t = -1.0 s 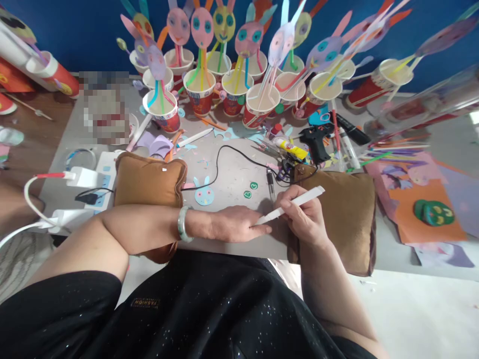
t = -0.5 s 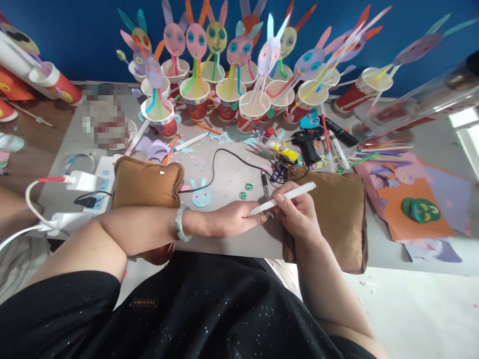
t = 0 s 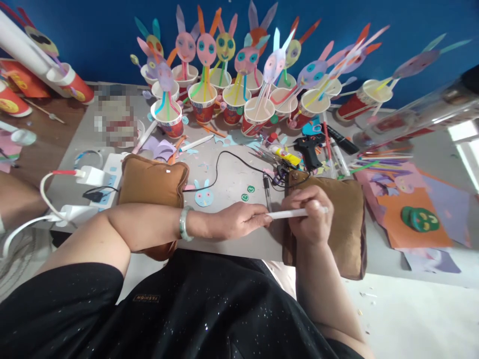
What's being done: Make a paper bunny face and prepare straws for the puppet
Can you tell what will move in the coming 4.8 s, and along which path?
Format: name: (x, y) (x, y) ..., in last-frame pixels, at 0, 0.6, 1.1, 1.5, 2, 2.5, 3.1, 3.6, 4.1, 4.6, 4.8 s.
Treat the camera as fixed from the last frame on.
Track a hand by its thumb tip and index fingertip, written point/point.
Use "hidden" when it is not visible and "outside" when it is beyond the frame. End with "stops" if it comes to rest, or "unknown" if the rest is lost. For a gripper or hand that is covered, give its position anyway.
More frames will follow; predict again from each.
white marker pen: (295, 213) (284, 218) (283, 224) (291, 258) (349, 192) (335, 185) stops
orange and purple straws: hidden hidden hidden hidden hidden hidden hidden hidden hidden (292, 190) (252, 205)
left hand: (274, 218)/(265, 228) (268, 217)/(271, 210) (269, 223)/(275, 220) (269, 248)/(277, 243) (241, 185)/(242, 181) (230, 149)/(231, 151) (232, 153)/(233, 156) (234, 157)/(234, 159) (236, 158)/(236, 161) (263, 161)/(259, 177) (266, 193)/(256, 207)
right hand: (309, 198)/(299, 202) (267, 211)/(277, 220) (264, 229)/(275, 223) (270, 264)/(278, 255) (340, 191)/(334, 181) (390, 151)/(393, 148) (371, 171)/(378, 162) (389, 166)/(388, 161) (427, 153)/(419, 161) (307, 196)/(303, 198) (258, 208)/(275, 207)

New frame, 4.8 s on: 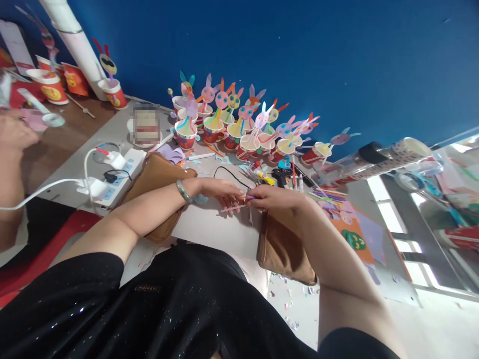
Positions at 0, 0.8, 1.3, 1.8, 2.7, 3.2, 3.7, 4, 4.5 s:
orange and purple straws: (239, 204) (251, 177) (244, 183) stops
left hand: (250, 194)/(242, 208) (251, 180)/(244, 190) (254, 179)/(252, 191) (253, 184)/(249, 190) (249, 180)/(244, 183) (254, 184)/(247, 187) stops
right hand: (244, 206)/(255, 209) (247, 168)/(245, 171) (248, 169)/(250, 177) (247, 169)/(247, 172) (253, 164)/(237, 170) (245, 170)/(232, 167) (245, 170)/(243, 174) (248, 168)/(247, 175) (246, 169)/(244, 166)

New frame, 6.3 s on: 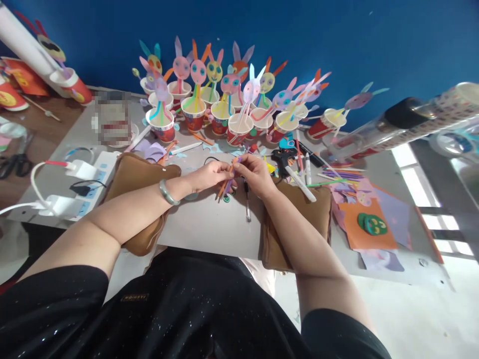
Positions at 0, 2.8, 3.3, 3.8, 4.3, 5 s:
purple straws: hidden (364, 165) (364, 166) (365, 167) (370, 168) (373, 168)
right hand: (233, 163)/(235, 165) (354, 164)/(356, 173) unknown

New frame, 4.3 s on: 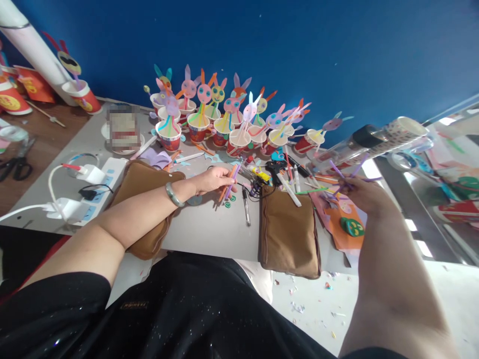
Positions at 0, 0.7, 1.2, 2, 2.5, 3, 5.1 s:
right hand: (336, 176)/(342, 178) (341, 181)/(341, 179) (339, 182)/(336, 176) (334, 183)/(332, 175) unknown

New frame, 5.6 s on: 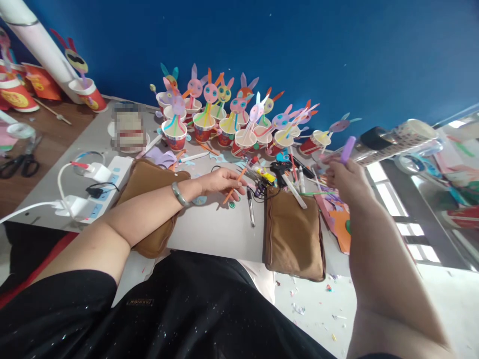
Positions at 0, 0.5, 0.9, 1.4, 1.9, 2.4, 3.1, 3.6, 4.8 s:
purple straws: (347, 153) (239, 178) (247, 179) (251, 188) (248, 183) (243, 175) (246, 177) (248, 172) (242, 178)
left hand: (248, 186)/(246, 186) (244, 168)/(248, 179) (250, 178)/(244, 185) (252, 182)/(247, 188) (254, 184)/(247, 189) (252, 180)/(247, 183) (246, 183)/(253, 192) (250, 181)/(241, 186) (252, 181)/(239, 186)
right hand: (324, 161)/(324, 163) (248, 169)/(238, 154) (251, 168)/(254, 142) (247, 172)/(245, 152) (247, 172)/(272, 141) (241, 169)/(238, 176) (245, 169)/(245, 173) (242, 169)/(246, 173) (241, 173)/(236, 175)

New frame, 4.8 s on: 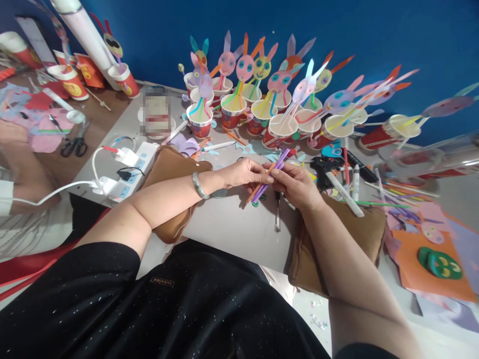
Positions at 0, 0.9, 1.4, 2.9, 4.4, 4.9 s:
orange and purple straws: (260, 183) (262, 187) (264, 181) (263, 187) (272, 175) (273, 175)
purple straws: (271, 176) (269, 180) (268, 176) (267, 180) (278, 170) (279, 169)
left hand: (283, 181)/(265, 185) (277, 179)/(273, 194) (285, 179)/(263, 190) (280, 183)/(272, 197) (276, 187)/(272, 194) (279, 184)/(274, 193)
right hand: (270, 170)/(263, 171) (270, 172)/(265, 172) (269, 171)/(265, 171) (273, 172)/(271, 169) (277, 166)/(278, 167) (276, 166)/(277, 168)

